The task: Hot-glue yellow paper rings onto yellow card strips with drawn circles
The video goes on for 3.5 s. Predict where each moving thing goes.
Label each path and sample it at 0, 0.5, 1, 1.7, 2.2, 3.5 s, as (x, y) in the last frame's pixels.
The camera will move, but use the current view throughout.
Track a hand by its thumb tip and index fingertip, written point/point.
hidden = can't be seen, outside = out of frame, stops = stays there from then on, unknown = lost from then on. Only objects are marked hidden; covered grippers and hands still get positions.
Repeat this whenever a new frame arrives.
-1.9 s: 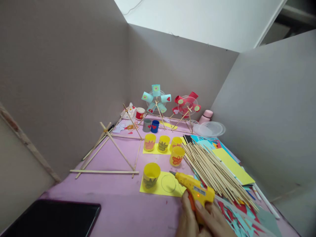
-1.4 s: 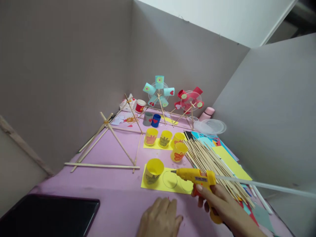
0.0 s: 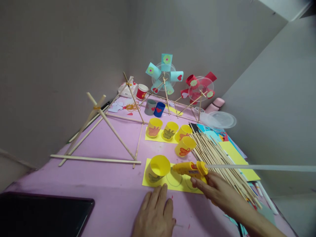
yellow hot glue gun: (194, 170) (194, 172) (194, 178) (196, 183) (202, 186) (204, 174)
right hand: (192, 179)/(206, 192) (192, 180)/(205, 194) (192, 187)/(195, 196) (197, 193)/(195, 199) (203, 197)/(203, 204) (204, 181)/(214, 196)

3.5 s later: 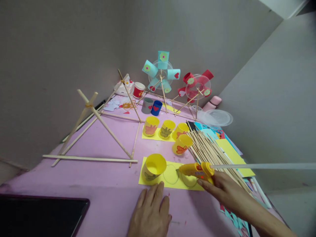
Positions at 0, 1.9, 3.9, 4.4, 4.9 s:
yellow hot glue gun: (199, 171) hidden (194, 166) (191, 164) (195, 167)

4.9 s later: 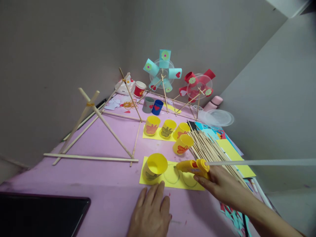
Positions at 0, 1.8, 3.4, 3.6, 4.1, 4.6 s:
yellow hot glue gun: (197, 167) (189, 167) (222, 178) (247, 182) (255, 185) (263, 189)
yellow paper ring with orange butterfly: (183, 145) (183, 145) (183, 145) (183, 145) (187, 144) (179, 155)
left hand: (167, 210)/(168, 199) (168, 211)/(167, 199) (163, 205)/(167, 194) unknown
right hand: (196, 176)/(209, 186) (186, 175)/(190, 182) (214, 184)/(215, 200) (239, 183)/(227, 195) (249, 183)/(234, 187) (257, 188)/(243, 194)

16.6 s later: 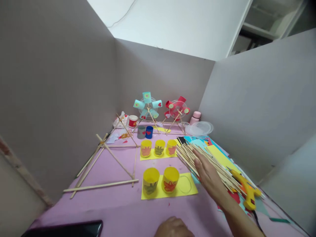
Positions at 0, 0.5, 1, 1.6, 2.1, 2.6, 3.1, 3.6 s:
yellow paper ring with orange butterfly: (170, 180) (170, 180) (170, 178) (171, 177) (171, 173) (174, 178) (175, 181) (178, 174)
yellow paper ring with green butterfly: (151, 181) (151, 181) (150, 180) (155, 176) (154, 172) (158, 178) (158, 181) (159, 172)
right hand: (193, 162)/(190, 153) (196, 183)/(198, 192) (194, 185)/(196, 193) (194, 185)/(196, 192) (194, 183)/(197, 190) (196, 182)/(198, 188) (194, 183)/(196, 190) (194, 181)/(198, 194)

